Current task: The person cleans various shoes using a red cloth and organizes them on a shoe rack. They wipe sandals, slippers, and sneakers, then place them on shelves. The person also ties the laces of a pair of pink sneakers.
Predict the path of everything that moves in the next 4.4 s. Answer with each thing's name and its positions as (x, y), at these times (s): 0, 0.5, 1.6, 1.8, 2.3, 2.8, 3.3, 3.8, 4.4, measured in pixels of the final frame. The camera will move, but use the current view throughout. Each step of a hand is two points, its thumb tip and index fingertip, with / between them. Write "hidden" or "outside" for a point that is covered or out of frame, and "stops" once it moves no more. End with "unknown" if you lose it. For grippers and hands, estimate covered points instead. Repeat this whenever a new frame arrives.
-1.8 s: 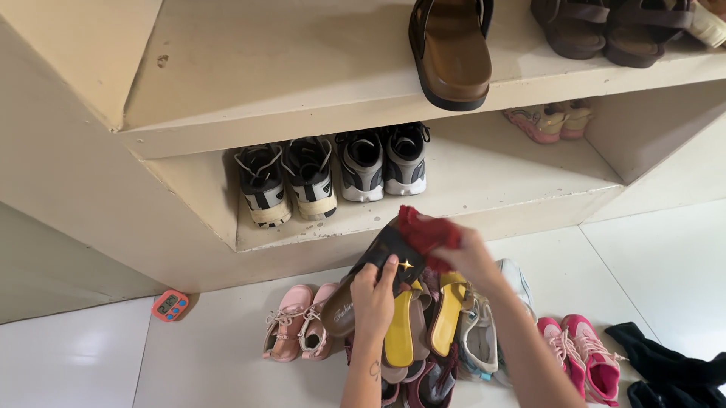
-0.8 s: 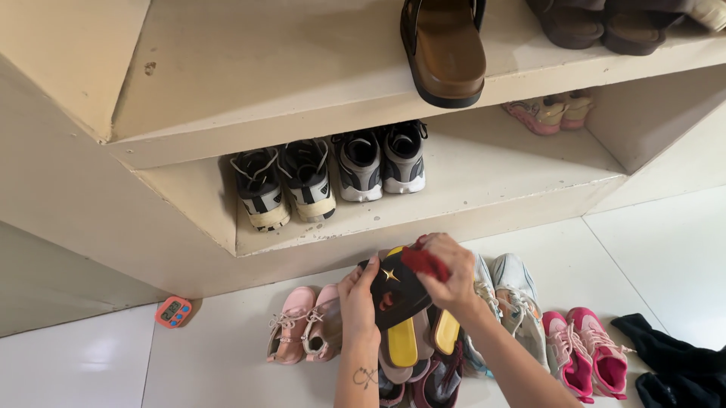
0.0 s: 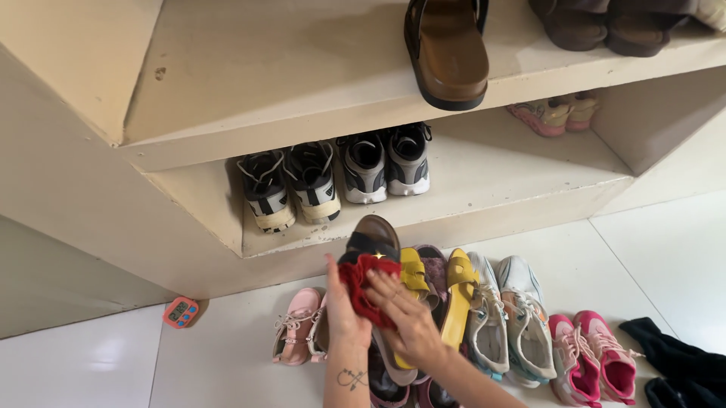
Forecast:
red cloth: (368, 283) (381, 296) (433, 258) (379, 229) (408, 214) (436, 222) (376, 260) (360, 230) (388, 247)
brown sandal with black straps: (371, 261) (335, 250) (363, 280) (376, 290) (408, 308) (383, 267) (359, 256) (380, 279) (374, 260)
left hand: (327, 262)/(364, 255) (287, 255)/(323, 233) (320, 271)/(369, 259) (347, 276)/(387, 264) (371, 279)/(412, 284) (339, 254)/(401, 248) (325, 258)/(375, 240) (343, 264)/(380, 261) (337, 249)/(383, 240)
right hand: (388, 320)/(369, 286) (399, 297)/(388, 271) (453, 218)/(431, 212) (391, 258)/(381, 223) (418, 221)/(411, 199) (466, 207)/(460, 188) (392, 300)/(371, 265) (386, 274)/(367, 251) (399, 272)/(384, 254)

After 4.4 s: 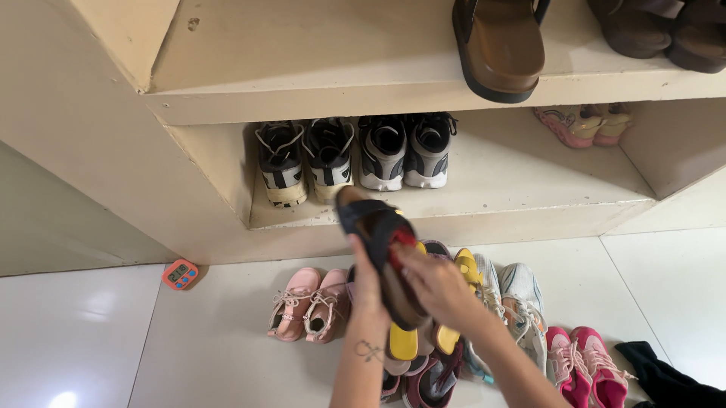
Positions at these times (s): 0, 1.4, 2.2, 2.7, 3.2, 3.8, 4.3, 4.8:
red cloth: (403, 243) (559, 227) (575, 60) (486, 251) (484, 265) (474, 240) (552, 251) (395, 253)
brown sandal with black straps: (382, 254) (497, 139) (466, 21) (460, 46) stops
brown sandal with black straps: (500, 44) (500, 44) (536, 33) (540, 57) stops
yellow slide sandal: (421, 307) (421, 307) (421, 307) (407, 288) (406, 279) (425, 259) (403, 256) (394, 219)
left hand: (349, 238)/(395, 235) (464, 180)/(494, 154) (489, 86)/(496, 48) (427, 324)/(383, 291) (415, 310)/(408, 293) (426, 302)/(418, 283) (414, 300)/(407, 269) (387, 243)/(404, 244)
right hand: (411, 270)/(397, 249) (554, 217)/(549, 176) (572, 34)/(593, 21) (529, 236)/(496, 229) (499, 257)/(503, 240) (452, 237)/(463, 230) (533, 246)/(579, 225) (394, 285)/(396, 252)

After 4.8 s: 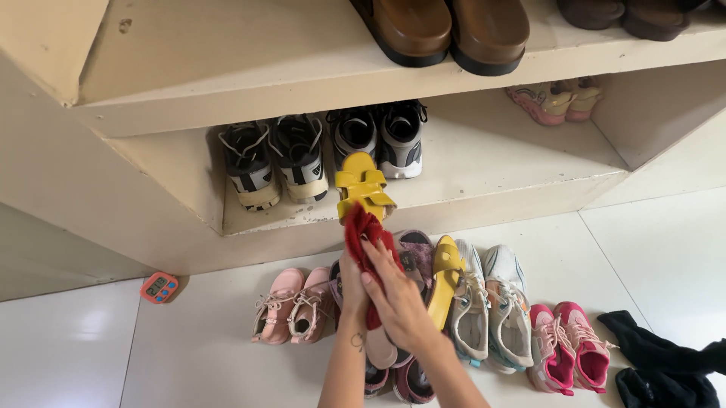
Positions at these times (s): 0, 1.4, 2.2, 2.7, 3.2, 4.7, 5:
red cloth: (369, 244) (378, 196) (369, 248) (369, 243) (402, 293) (482, 198) (420, 228)
yellow slide sandal: (363, 210) (366, 263) (340, 236) (321, 243) (357, 242) (477, 297) (477, 297)
yellow slide sandal: (444, 280) (444, 280) (444, 280) (444, 280) (444, 280) (484, 224) (419, 229)
left hand: (362, 234)/(380, 233) (368, 223)/(391, 216) (344, 221)/(358, 208) (305, 220)/(327, 206) (332, 229)/(360, 211) (474, 276)/(469, 258) (412, 257)/(416, 261)
right hand: (369, 276)/(371, 242) (363, 278)/(367, 237) (375, 262)/(372, 246) (361, 267)/(367, 244) (401, 264)/(400, 263) (479, 217)/(475, 219) (423, 254)/(418, 237)

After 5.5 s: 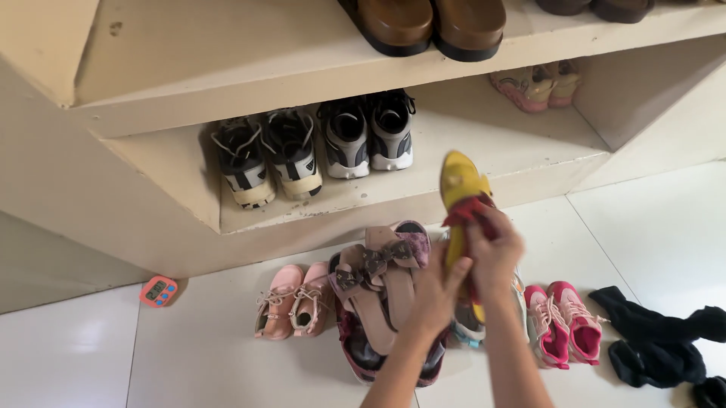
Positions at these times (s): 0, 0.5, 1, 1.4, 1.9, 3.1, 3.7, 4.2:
red cloth: (470, 215) (503, 285) (452, 252) (423, 238) (418, 249) (441, 211) (419, 182) (353, 240)
yellow slide sandal: (463, 215) (489, 277) stops
taupe sandal with bow: (394, 275) (394, 275) (396, 271) (376, 235) (360, 251) (393, 265) (397, 265) (342, 219)
left hand: (466, 258)/(454, 243) (384, 284)/(368, 292) (374, 250)/(362, 250) (369, 227)/(345, 228) (313, 241)/(355, 223) (367, 238)/(396, 238) (388, 245)/(409, 239) (309, 226)/(351, 209)
right hand: (471, 221)/(476, 207) (524, 268)/(518, 263) (473, 243)/(469, 227) (405, 240)/(419, 214) (402, 246)/(417, 214) (428, 192)/(429, 177) (420, 180)/(426, 167) (372, 262)/(367, 235)

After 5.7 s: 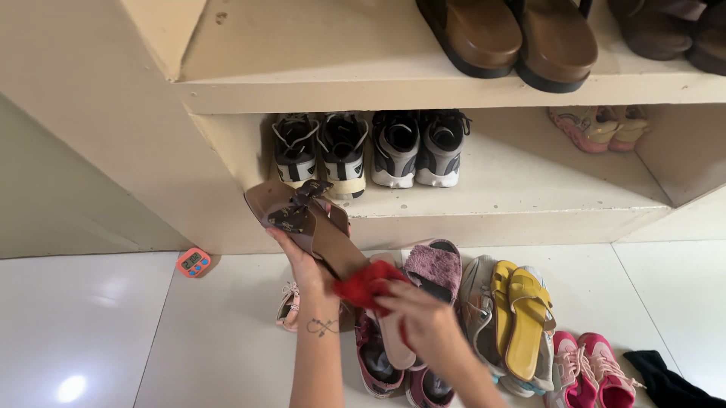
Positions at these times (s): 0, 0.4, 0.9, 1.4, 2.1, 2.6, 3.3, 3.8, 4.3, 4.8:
red cloth: (372, 287) (459, 300) (557, 359) (515, 258) (519, 229) (491, 199) (417, 263) (406, 273) (378, 254) (388, 263)
taupe sandal with bow: (312, 232) (415, 236) (502, 308) (505, 300) stops
taupe sandal with bow: (392, 323) (392, 323) (395, 303) (403, 284) (427, 255) (442, 255) (396, 216) (376, 226) (371, 214) (360, 216)
left hand: (264, 230)/(307, 203) (378, 211)/(399, 206) (393, 303)/(361, 272) (390, 273)/(386, 257) (417, 264)/(412, 239) (428, 266)/(424, 238) (354, 219)/(381, 201) (352, 216)/(381, 208) (332, 224)/(378, 209) (315, 217)/(366, 203)
right hand: (405, 308)/(384, 294) (451, 262)/(446, 246) (524, 320)/(537, 320) (544, 232)/(558, 210) (524, 203)/(547, 189) (482, 195)/(491, 185) (405, 281)/(408, 245) (405, 306)/(410, 268) (392, 256)/(380, 231) (385, 297)/(384, 261)

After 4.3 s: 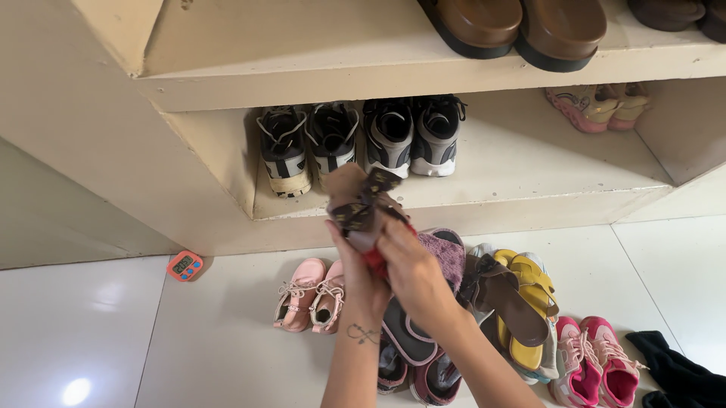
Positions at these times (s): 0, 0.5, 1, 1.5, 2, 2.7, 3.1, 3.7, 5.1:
red cloth: (377, 258) (385, 271) (376, 205) (373, 197) (382, 271) (466, 271) (553, 279) (520, 310) (520, 310)
taupe sandal with bow: (368, 218) (356, 220) (399, 256) (399, 250) (319, 231) (389, 238) (461, 279) (461, 279) hidden
fuzzy purple slipper: (400, 329) (400, 329) (400, 329) (400, 329) (400, 329) (400, 329) (394, 304) (399, 284) outside
fuzzy purple slipper: (439, 272) (439, 272) (439, 272) (439, 272) (439, 272) (439, 272) (439, 272) (436, 268) outside
left hand: (326, 228)/(374, 209) (309, 222)/(361, 204) (359, 236)/(397, 224) (354, 227)/(389, 217) (269, 232)/(301, 203) (337, 222)/(372, 208) (411, 263)/(384, 248) (395, 288)/(374, 280) (315, 111)/(287, 73)
right hand: (391, 260)/(377, 235) (386, 307)/(383, 267) (398, 263)/(390, 253) (390, 256)/(383, 237) (402, 292)/(390, 283) (468, 260)/(465, 235) (555, 270)/(550, 251) (418, 321)/(422, 281) (360, 84)/(357, 47)

